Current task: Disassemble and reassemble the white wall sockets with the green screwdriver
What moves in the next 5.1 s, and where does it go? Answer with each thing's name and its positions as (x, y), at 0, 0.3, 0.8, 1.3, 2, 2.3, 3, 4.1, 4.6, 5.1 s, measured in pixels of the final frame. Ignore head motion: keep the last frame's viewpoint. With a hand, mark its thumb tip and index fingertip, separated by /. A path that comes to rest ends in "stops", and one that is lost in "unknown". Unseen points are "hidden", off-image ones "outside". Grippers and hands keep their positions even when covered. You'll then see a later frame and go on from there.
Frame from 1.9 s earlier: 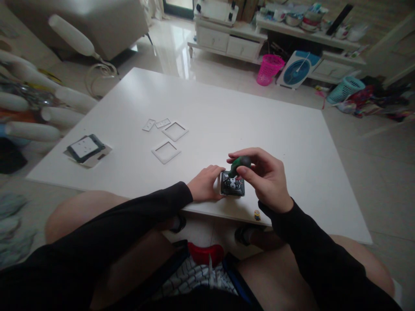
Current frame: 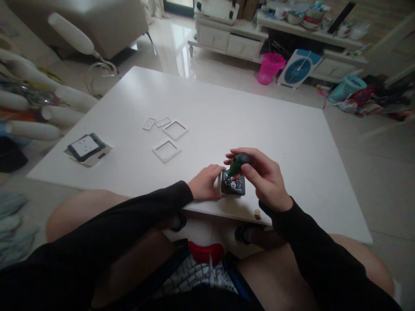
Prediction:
green-handled screwdriver: (235, 165) (238, 167) (234, 167) (243, 167) (237, 168) (234, 169) (236, 168) (235, 169) (236, 168) (241, 168)
right hand: (240, 167)/(233, 153) (232, 172)/(245, 162) (241, 167)/(232, 156) (239, 163)/(250, 153) (244, 163)/(239, 152) (239, 168)/(241, 159) (237, 169)/(248, 152) (238, 169)/(237, 153) (235, 172)/(239, 155) (232, 171)/(251, 160)

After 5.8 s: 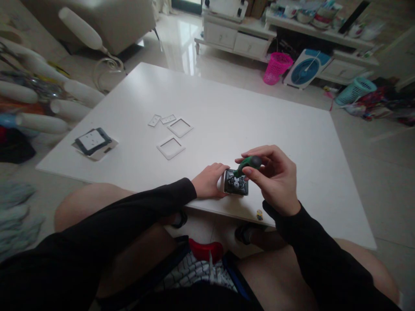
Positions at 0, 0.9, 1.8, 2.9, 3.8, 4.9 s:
green-handled screwdriver: (243, 167) (275, 154) (262, 152) (258, 157) (272, 159) (272, 159)
black switch base with white back box: (236, 182) (236, 182) (222, 164) (222, 164) (222, 164) (228, 154)
small white rocker cover: (169, 118) (169, 118) hidden (210, 130) (238, 170) (273, 157)
left hand: (228, 195)/(233, 174) (227, 193)/(231, 171) (174, 130)/(175, 122) (202, 137)/(206, 136) (234, 176)/(227, 174) (222, 163)/(225, 150)
right hand: (240, 171)/(248, 158) (296, 139)/(306, 138) (266, 162)/(273, 163) (257, 168)/(257, 161) (229, 182)/(234, 162) (253, 164)/(265, 153)

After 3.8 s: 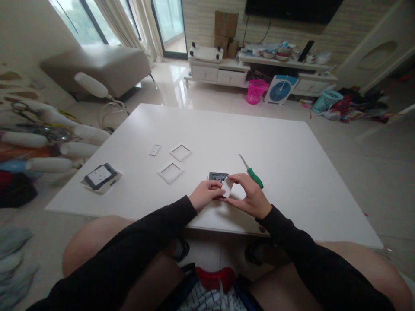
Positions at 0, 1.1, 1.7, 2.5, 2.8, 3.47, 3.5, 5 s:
black switch base with white back box: (218, 179) (221, 172) (216, 166) (226, 193) stops
small white rocker cover: (227, 187) (251, 173) (249, 173) (231, 193) stops
left hand: (229, 191)/(224, 191) (217, 181)/(219, 168) (206, 170)/(219, 166) (224, 205)/(227, 187) stops
right hand: (225, 197)/(226, 179) (244, 178)/(253, 167) (244, 179)/(252, 168) (229, 203)/(229, 193) (230, 201)/(230, 196) (231, 200)/(230, 197) (231, 200)/(230, 197) (228, 200)/(228, 190)

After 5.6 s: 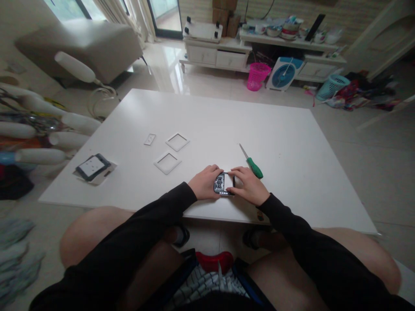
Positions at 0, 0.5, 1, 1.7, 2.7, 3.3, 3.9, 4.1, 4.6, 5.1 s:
small white rocker cover: (150, 139) (150, 139) (151, 137) (202, 150) (220, 179) (219, 182) stops
left hand: (221, 195)/(225, 177) (220, 197)/(225, 170) (159, 149)/(156, 147) (202, 154)/(198, 149) (225, 189)/(223, 179) (217, 195)/(221, 175) (219, 191)/(221, 176) stops
right hand: (228, 188)/(227, 175) (226, 190)/(226, 176) (233, 182)/(231, 180) (231, 180)/(229, 172) (224, 189)/(226, 173) (221, 191)/(220, 183) (221, 190)/(219, 185) (221, 190)/(219, 186) (220, 191)/(218, 186) (224, 185)/(219, 177)

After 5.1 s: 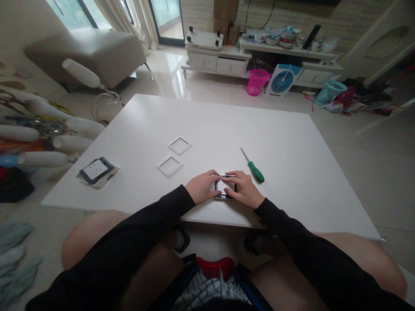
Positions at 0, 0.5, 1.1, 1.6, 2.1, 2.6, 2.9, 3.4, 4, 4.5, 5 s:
black switch base with white back box: (224, 187) (226, 187) (227, 187) (226, 188) (226, 187) (226, 188) (226, 187) (229, 179) (226, 182) stops
small white rocker cover: (229, 187) (230, 186) (230, 186) (230, 186) (230, 186) (231, 186) (230, 186) (234, 179) (232, 181) (231, 180) (229, 178)
small white rocker cover: (220, 186) (222, 186) (222, 186) (222, 185) (222, 185) (222, 185) (222, 186) (225, 178) (223, 180) stops
left hand: (220, 192)/(223, 182) (221, 195)/(223, 180) (222, 195)/(224, 182) (221, 192)/(224, 181) (221, 193)/(223, 180) (220, 193)/(223, 180) (221, 193)/(224, 181) (221, 193)/(224, 166) (206, 184)/(210, 161) (185, 154)/(176, 139) (188, 156)/(179, 140)
right hand: (226, 188)/(221, 181) (226, 188)/(227, 177) (230, 192)/(229, 183) (230, 193)/(228, 181) (230, 193)/(229, 180) (231, 201)/(225, 179) (232, 198)/(227, 177) (235, 192)/(234, 170) (232, 193)/(232, 174) (231, 193)/(231, 173) (231, 188)/(233, 166)

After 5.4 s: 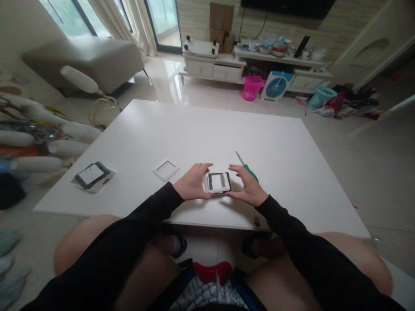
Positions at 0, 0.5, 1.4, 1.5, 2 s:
left hand: (209, 193)/(214, 166) (214, 198)/(220, 172) stops
right hand: (226, 193)/(227, 169) (225, 196)/(222, 176) stops

